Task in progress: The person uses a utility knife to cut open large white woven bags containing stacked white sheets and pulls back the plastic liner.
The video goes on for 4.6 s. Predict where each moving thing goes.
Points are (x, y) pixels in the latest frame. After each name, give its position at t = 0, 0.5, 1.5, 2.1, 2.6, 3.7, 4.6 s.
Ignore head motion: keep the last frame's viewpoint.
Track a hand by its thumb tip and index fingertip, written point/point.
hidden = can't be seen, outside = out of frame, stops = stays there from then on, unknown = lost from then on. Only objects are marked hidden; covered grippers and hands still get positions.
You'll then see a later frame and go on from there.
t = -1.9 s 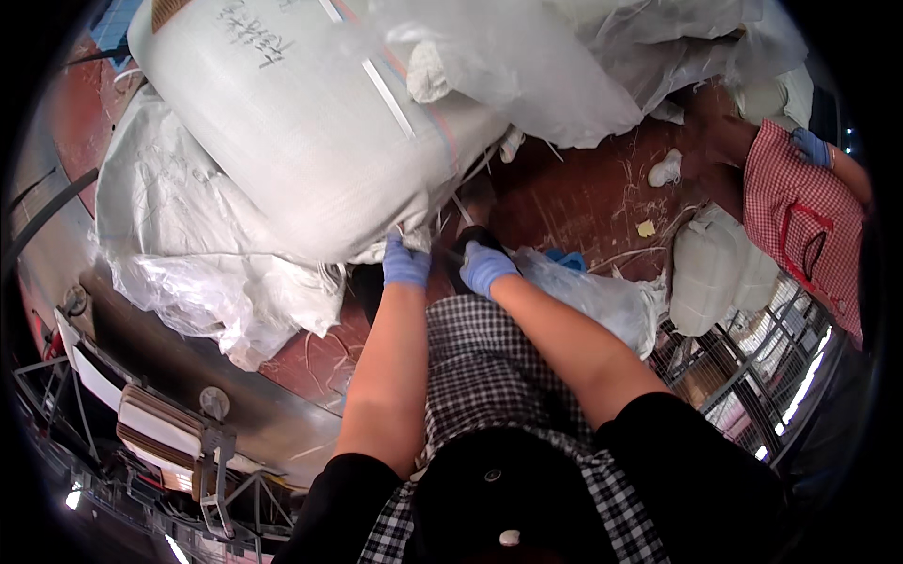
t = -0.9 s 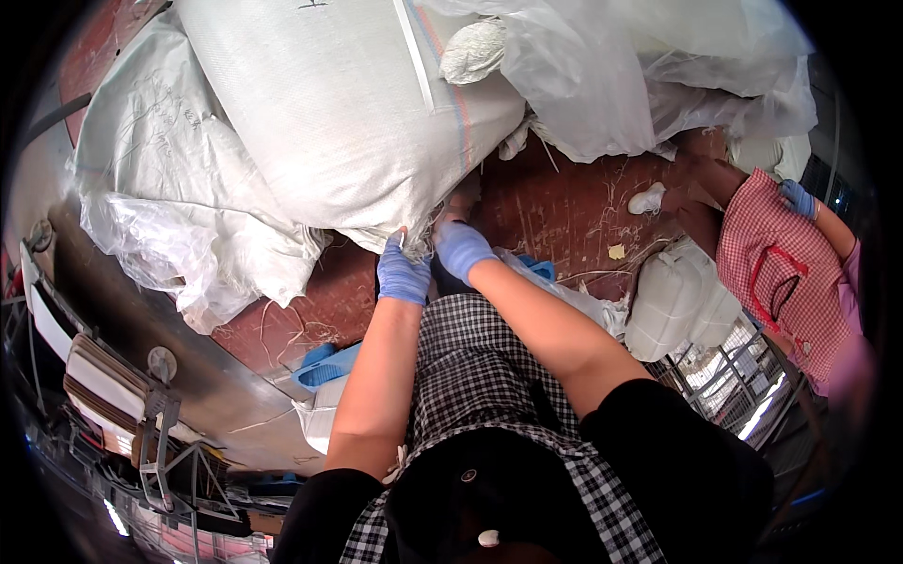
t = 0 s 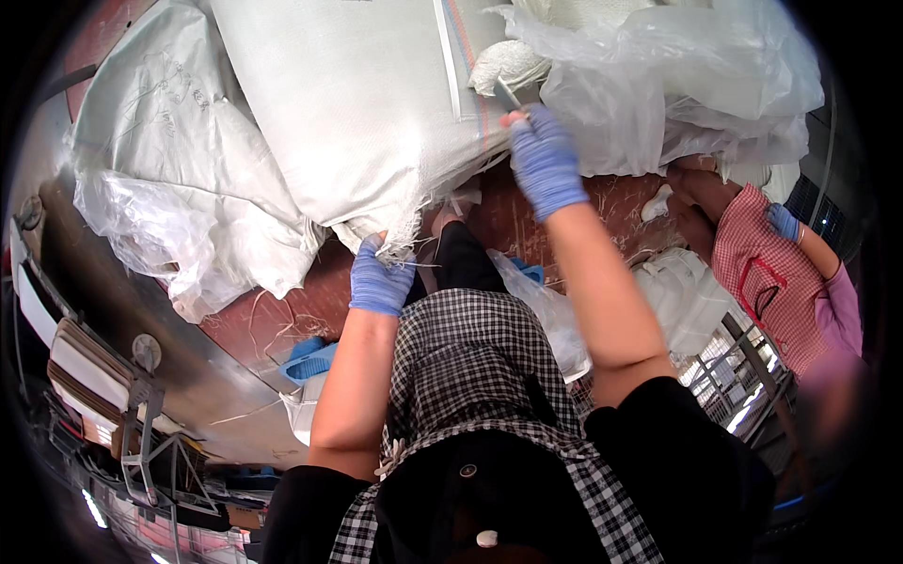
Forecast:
utility knife: (508, 97) (431, 210) (441, 169) hidden hidden (414, 56) (461, 184)
large white woven bag with red and blue stripe: (370, 90) (365, 80) (370, 76) (364, 77) (368, 69) (353, 57) (357, 47)
left hand: (379, 231)/(386, 226) (362, 178)/(377, 174) (374, 188)/(386, 184) (367, 196)/(382, 188) (365, 181)/(379, 180) (351, 188)/(360, 182) (347, 174)/(362, 166)
right hand: (495, 145)/(494, 149) (435, 226)/(440, 235) (444, 186)/(452, 192) (452, 151)/(466, 148) (415, 182)/(424, 188) (420, 81)/(428, 90) (472, 187)/(483, 192)

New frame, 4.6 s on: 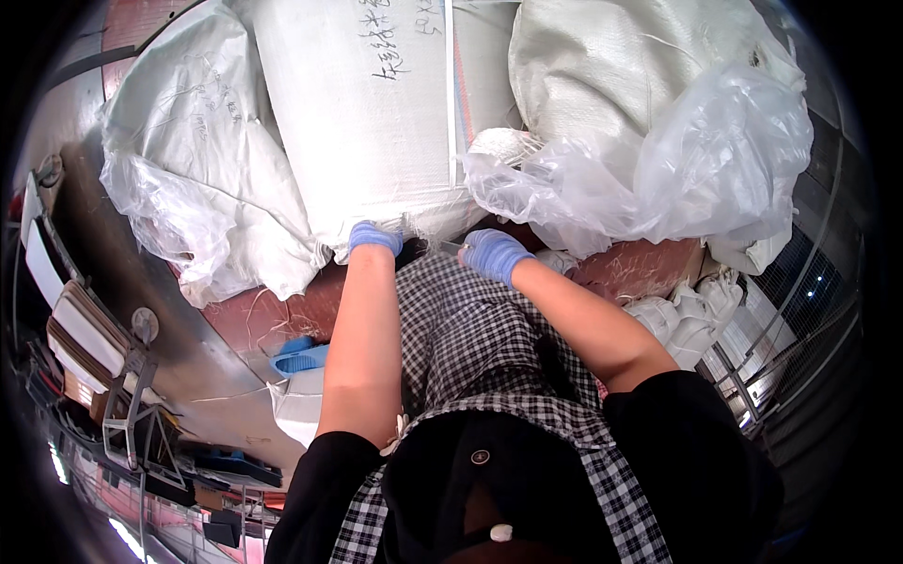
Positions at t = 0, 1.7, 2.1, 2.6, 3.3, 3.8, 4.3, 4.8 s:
utility knife: (454, 247) hidden hidden (419, 233) (417, 221) (412, 217) (423, 199) (436, 181)
left hand: (363, 214)/(376, 207) (358, 220)/(377, 214) (359, 223)/(377, 219) (356, 222)/(376, 217) (354, 220)/(373, 215) (348, 225)/(366, 220) (345, 224)/(361, 218) (351, 202)/(366, 200)
right hand: (463, 252)/(471, 254) (429, 176)/(438, 172) (407, 219)/(420, 220) (426, 229)/(434, 233) (428, 218)/(436, 217) (427, 224)/(436, 221) (432, 169)/(437, 163) (439, 185)/(450, 195)

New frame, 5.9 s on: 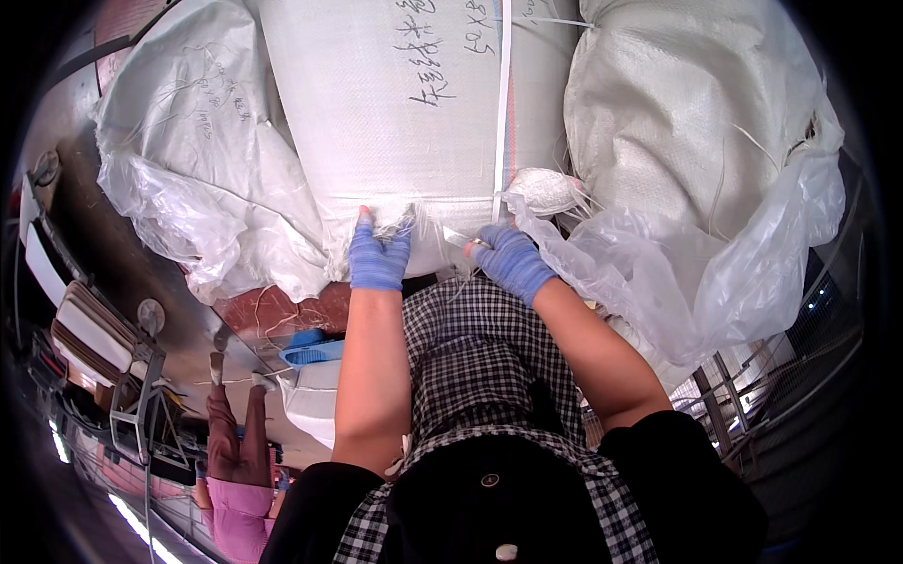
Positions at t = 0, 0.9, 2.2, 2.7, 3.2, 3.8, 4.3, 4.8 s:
utility knife: (461, 240) (424, 218) (514, 69) (422, 195) (423, 205) (424, 201) (450, 80) (436, 206)
left hand: (361, 208)/(375, 201) (366, 208)/(386, 199) (372, 215)/(388, 210) (371, 219)/(385, 212) (364, 215)/(373, 212) (361, 215)/(372, 202) (349, 211)/(368, 200) (361, 183)/(391, 180)
right hand: (469, 244)/(478, 246) (428, 220)/(443, 219) (515, 110)/(513, 102) (431, 201)/(446, 194) (430, 206)/(442, 208) (432, 203)/(447, 199) (457, 88)/(472, 85) (451, 220)/(445, 204)

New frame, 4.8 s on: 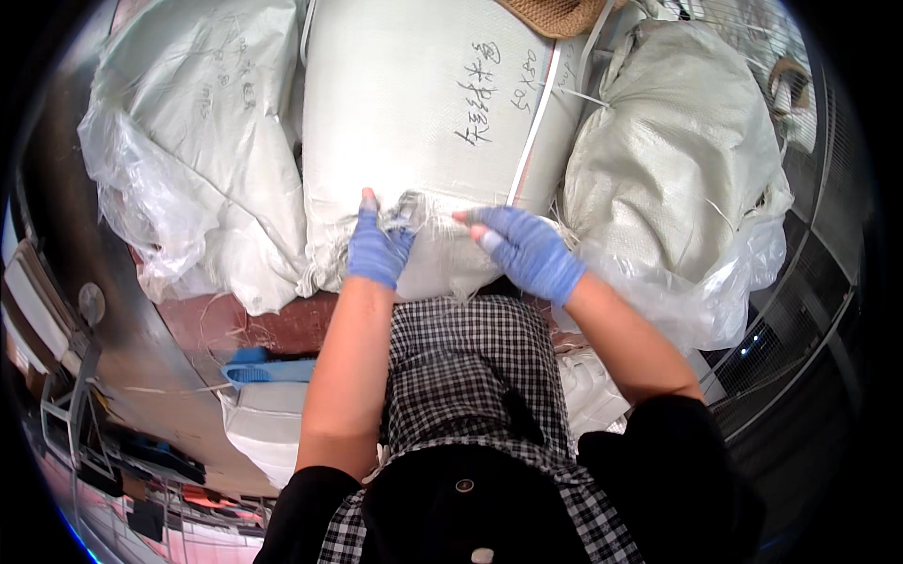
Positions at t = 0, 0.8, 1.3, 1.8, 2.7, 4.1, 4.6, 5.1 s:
utility knife: (463, 221) (445, 199) (412, 196) (437, 136) (417, 116) (444, 111) (457, 131) (457, 157)
large white woven bag with red and blue stripe: (437, 116) (420, 121) (412, 134) (398, 147) (389, 148) (379, 115) (392, 112) (414, 92)
left hand: (367, 193)/(391, 196) (378, 171)/(381, 187) (378, 188)/(383, 186) (371, 197)/(382, 188) (350, 204)/(367, 179) (340, 162)/(335, 158) (346, 139)/(360, 143) (355, 164)/(375, 164)
right hand: (478, 234)/(467, 221) (474, 190)/(464, 181) (437, 186)/(429, 179) (453, 133)/(450, 132) (437, 100)/(432, 103) (453, 108)/(441, 93) (466, 134)/(457, 115) (478, 150)/(473, 143)

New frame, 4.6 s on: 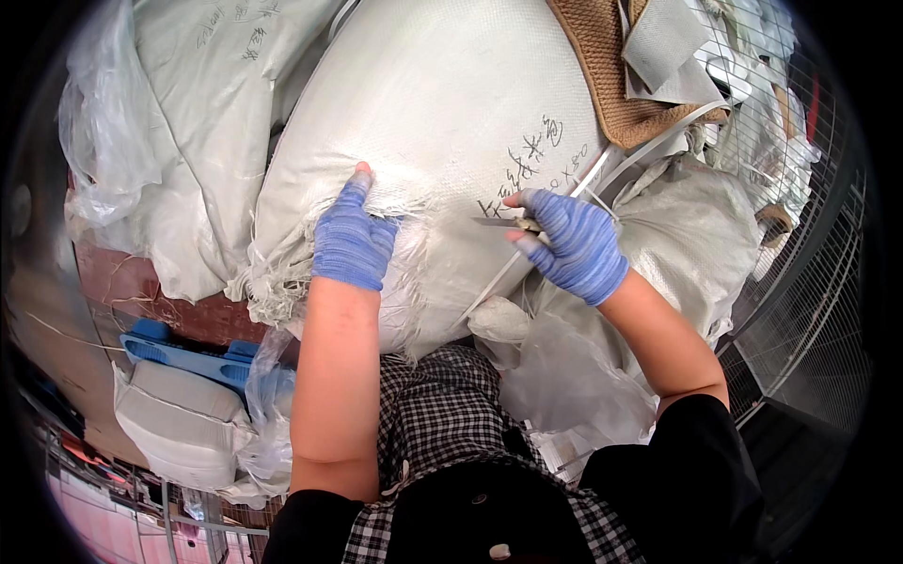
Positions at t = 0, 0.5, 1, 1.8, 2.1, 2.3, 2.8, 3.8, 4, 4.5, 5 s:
utility knife: (508, 223) (489, 243) (574, 75) (668, 414) (705, 423) (696, 380) (460, 220) (533, 111) (465, 208) (484, 187) (525, 126)
large white woven bag with red and blue stripe: (430, 152) (456, 136) (464, 122) (481, 136) (462, 134) (465, 137) (459, 141) (447, 145) (450, 141) (450, 142) (448, 133)
brown mats with grey backing: (642, 68) (642, 68) (636, 52) (736, 367) (742, 273) stops
left hand: (368, 163)/(375, 169) (362, 193)/(378, 197) (367, 173)/(362, 188) (366, 165)/(367, 173) (347, 169)/(355, 173) (353, 175)/(368, 173) (365, 190)/(382, 184) (371, 188)/(394, 194) (365, 185)/(393, 186) (361, 184)/(398, 181) (357, 174)/(399, 169)
right hand: (517, 231)/(516, 206) (514, 246)/(511, 235) (595, 96)/(603, 69) (668, 421)/(682, 410) (701, 418)/(710, 413) (689, 377)/(703, 369) (469, 226)/(491, 211) (521, 133)/(546, 124) (476, 214)/(497, 195) (494, 190)/(515, 176) (537, 135)/(558, 131)

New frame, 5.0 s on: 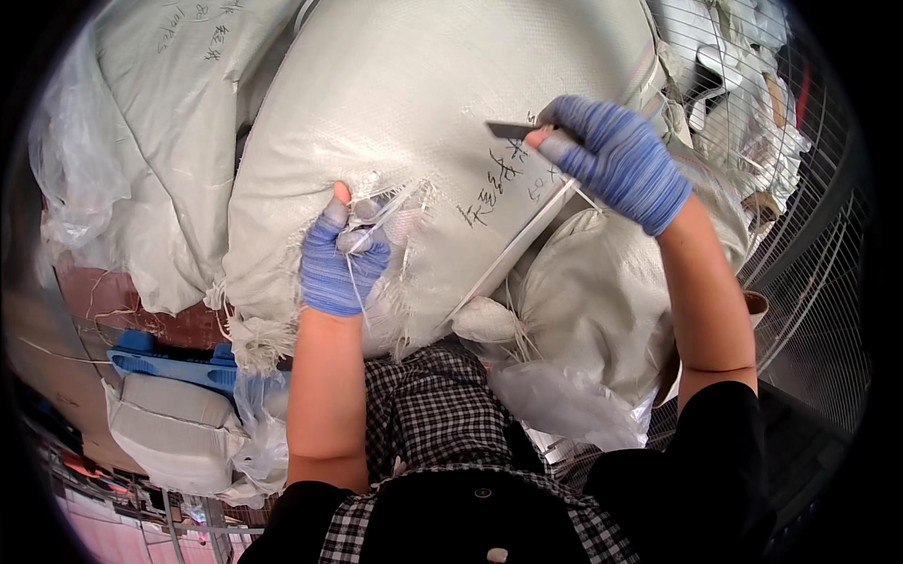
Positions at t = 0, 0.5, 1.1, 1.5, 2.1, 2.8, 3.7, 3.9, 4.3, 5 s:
utility knife: (518, 133) (492, 221) (443, 191) (461, 182) (444, 188) (522, 99) (491, 111) (565, 69) (537, 181) (563, 199)
large white woven bag with red and blue stripe: (430, 138) (443, 133) (434, 140) (431, 139) (435, 135) (429, 139) (447, 132) (448, 135) (458, 119) (470, 113)
left hand: (330, 190)/(376, 181) (380, 158)/(378, 189) (396, 156)/(409, 167) (389, 162)/(406, 172) (373, 172)/(390, 188) (350, 159)/(402, 168) (346, 155)/(400, 158) (339, 150)/(402, 153) (385, 130)/(393, 137) (374, 117)/(386, 124)
right hand: (533, 146)/(555, 137) (501, 236)/(511, 210) (458, 192)/(467, 173) (484, 188)/(491, 169) (468, 185)/(474, 168) (526, 111)/(544, 105) (512, 111)/(524, 102) (565, 82)/(579, 78) (550, 189)/(563, 177) (570, 207)/(577, 198)

